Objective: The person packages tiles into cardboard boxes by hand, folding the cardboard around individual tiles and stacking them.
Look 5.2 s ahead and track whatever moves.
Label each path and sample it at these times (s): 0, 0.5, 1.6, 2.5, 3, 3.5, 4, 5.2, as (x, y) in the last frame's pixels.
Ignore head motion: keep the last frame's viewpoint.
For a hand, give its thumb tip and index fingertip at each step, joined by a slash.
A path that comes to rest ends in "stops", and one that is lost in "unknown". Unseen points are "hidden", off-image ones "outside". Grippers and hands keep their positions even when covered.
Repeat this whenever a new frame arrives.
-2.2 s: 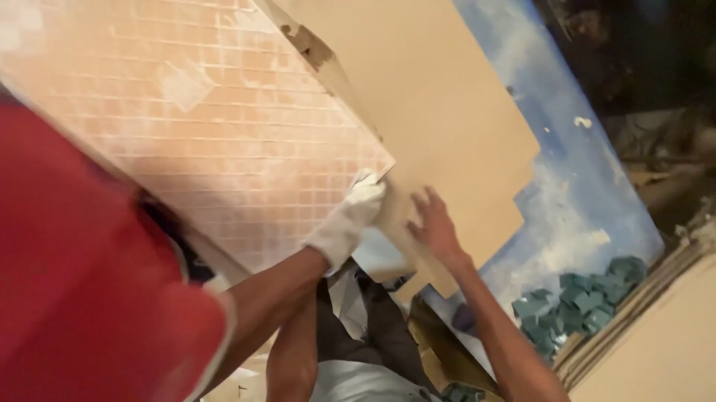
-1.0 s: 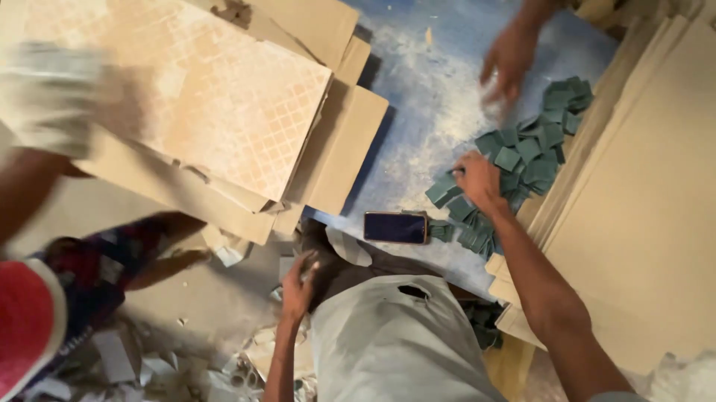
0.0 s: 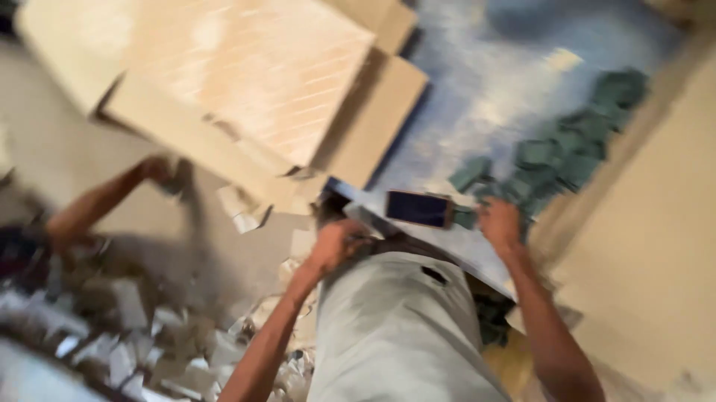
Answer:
cardboard box blank with yellow outside: (241, 84) (241, 84) (241, 84) (241, 84) (241, 84) (241, 84) (241, 84) (262, 44)
green plastic corner protector: (364, 240) (316, 243) (104, 36) (123, 55) (129, 53) (113, 40) (100, 37) (116, 56)
green plastic corner protector: (486, 201) (499, 194) (326, 180) (325, 179) (322, 175) (318, 170) (329, 175) (344, 179)
left hand: (362, 239)/(363, 230) (296, 246)/(307, 233) (68, 19)/(69, 40) (77, 22)/(99, 50) (82, 27)/(107, 44) (61, 16)/(75, 37) (50, 22)/(64, 28) (40, 70)/(38, 76)
right hand: (476, 208)/(481, 200) (482, 197)/(492, 190) (326, 169)/(329, 177) (320, 172)/(323, 178) (317, 166)/(317, 170) (314, 164)/(318, 166) (325, 171)/(328, 172) (339, 177)/(344, 178)

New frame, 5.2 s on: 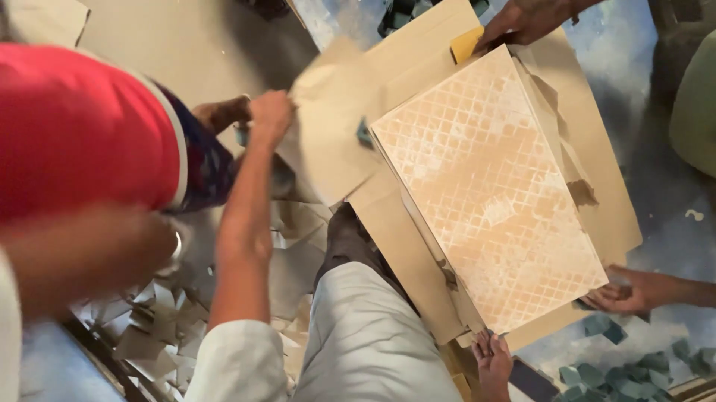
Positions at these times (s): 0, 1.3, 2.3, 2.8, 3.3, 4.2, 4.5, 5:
cardboard box blank with yellow outside: (481, 184) (483, 192) (491, 205) (470, 198) (474, 210) (484, 193) (479, 199) (476, 200)
left hand: (289, 107)/(280, 107) (364, 99)/(358, 96) (390, 141)/(395, 117) (387, 129)/(377, 137) (383, 137)/(367, 144) (364, 115)/(360, 125) (413, 225)/(383, 173) (435, 237)/(421, 201)
right hand: (495, 337)/(490, 330) (483, 337)/(475, 347) (483, 321)/(494, 314) (482, 319)/(471, 319) (487, 328)/(469, 323) (485, 348)/(468, 333) (498, 341)/(488, 345) (487, 343)/(485, 347)

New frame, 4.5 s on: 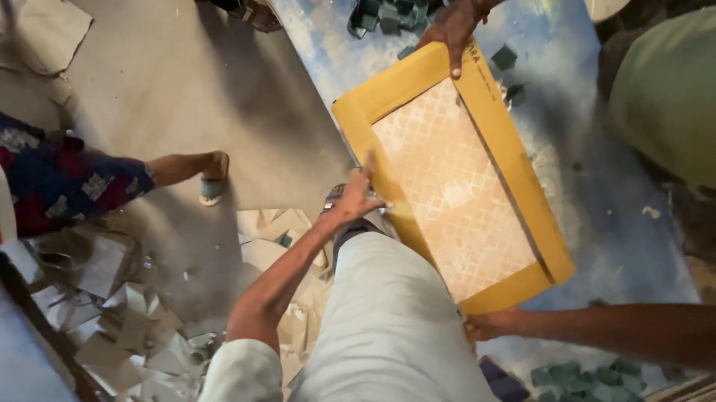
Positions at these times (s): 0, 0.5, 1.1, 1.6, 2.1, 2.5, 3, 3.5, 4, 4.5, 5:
cardboard box blank with yellow outside: (453, 179) (452, 181) (540, 183) (540, 183) hidden hidden hidden hidden hidden hidden hidden
stack of beige tiles: (453, 184) (453, 182) (538, 178) (538, 178) hidden hidden hidden hidden hidden hidden hidden
cardboard box blank with yellow outside: outside outside outside outside outside (447, 191) (452, 166) (462, 215) stops
green plastic corner protector: hidden hidden hidden hidden hidden hidden hidden hidden hidden (581, 363) (578, 385)
left hand: (389, 199)/(360, 147) (412, 217)/(398, 181) (475, 268)/(473, 240) (475, 375)/(482, 357) (597, 296)/(635, 268) (376, 226)/(364, 199) (378, 209)/(361, 192) (371, 294)/(354, 279) (369, 351)/(367, 344) (423, 373)/(416, 357) (488, 390)/(481, 368)
right hand: (476, 327)/(466, 332) (465, 332)/(463, 334) outside outside (529, 371)/(534, 348) (409, 306)/(410, 289) (441, 259)/(453, 233) (450, 335)/(452, 314) outside/(556, 399) (570, 362)/(591, 359) (588, 385)/(582, 387)

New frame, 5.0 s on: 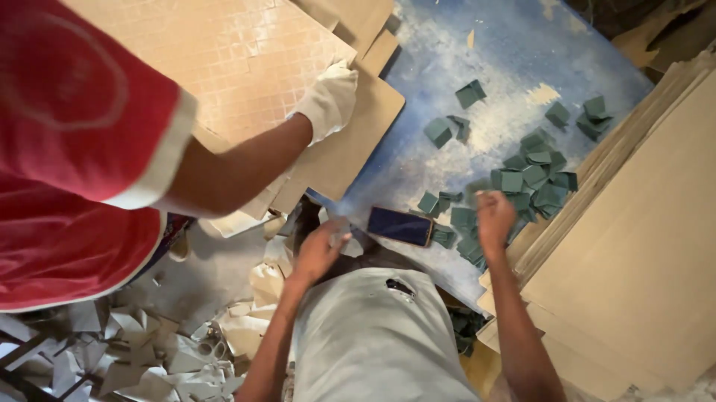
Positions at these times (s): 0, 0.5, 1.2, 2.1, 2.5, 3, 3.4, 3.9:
green plastic corner protector: (479, 198) (391, 230) (392, 278) (310, 197) (78, 74) outside (38, 8) (33, 6)
green plastic corner protector: hidden hidden (498, 225) (344, 180) (319, 179) (304, 181) stops
left hand: (347, 236)/(342, 221) (389, 244)/(383, 220) (404, 296)/(397, 274) (334, 232)/(343, 223) (84, 76)/(91, 76) outside outside outside/(50, 21)
right hand: (485, 191)/(485, 198) (410, 234)/(405, 237) (506, 210)/(504, 215) (344, 179)/(345, 189) (323, 172)/(319, 179) (297, 180)/(302, 184) (289, 171)/(296, 176) (297, 175)/(298, 175)

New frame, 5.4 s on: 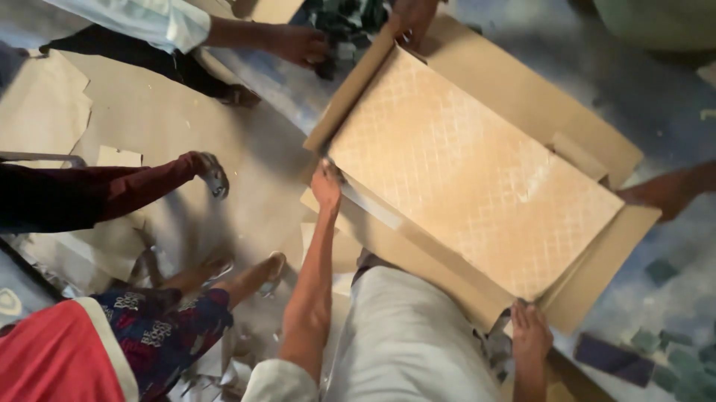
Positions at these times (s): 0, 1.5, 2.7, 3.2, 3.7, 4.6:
cardboard box blank with yellow outside: (475, 173) (478, 172) (451, 172) (463, 178) (669, 24) (669, 24)
stack of beige tiles: (475, 170) (475, 170) (451, 176) (468, 178) (667, 21) (667, 21)
left hand: (324, 157)/(319, 161) (347, 167)/(334, 149) (328, 121)/(338, 124) (441, 245)/(451, 236) (452, 260)/(460, 220) outside
right hand: (536, 308)/(529, 301) (530, 293)/(541, 292) (533, 297)/(521, 286) (554, 326)/(531, 308) outside outside

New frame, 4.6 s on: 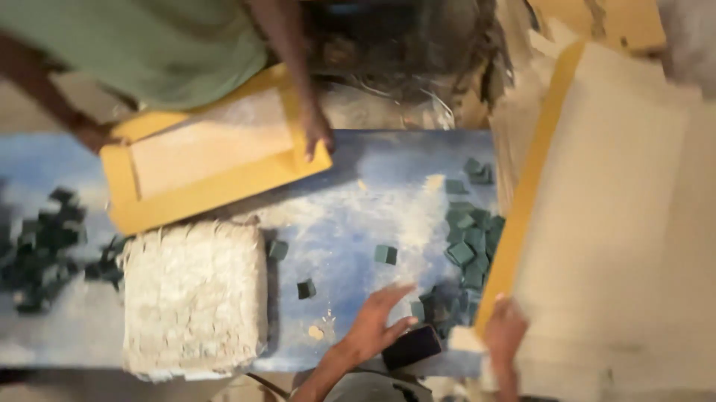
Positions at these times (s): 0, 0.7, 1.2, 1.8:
cardboard box blank with yellow outside: (610, 212) (152, 348) outside (99, 379)
left hand: (410, 319)/(410, 291) (227, 345)/(236, 337) outside/(193, 401) (194, 389)/(199, 384)
right hand: (498, 296)/(498, 308) outside/(326, 391) outside (248, 332)/(243, 304)

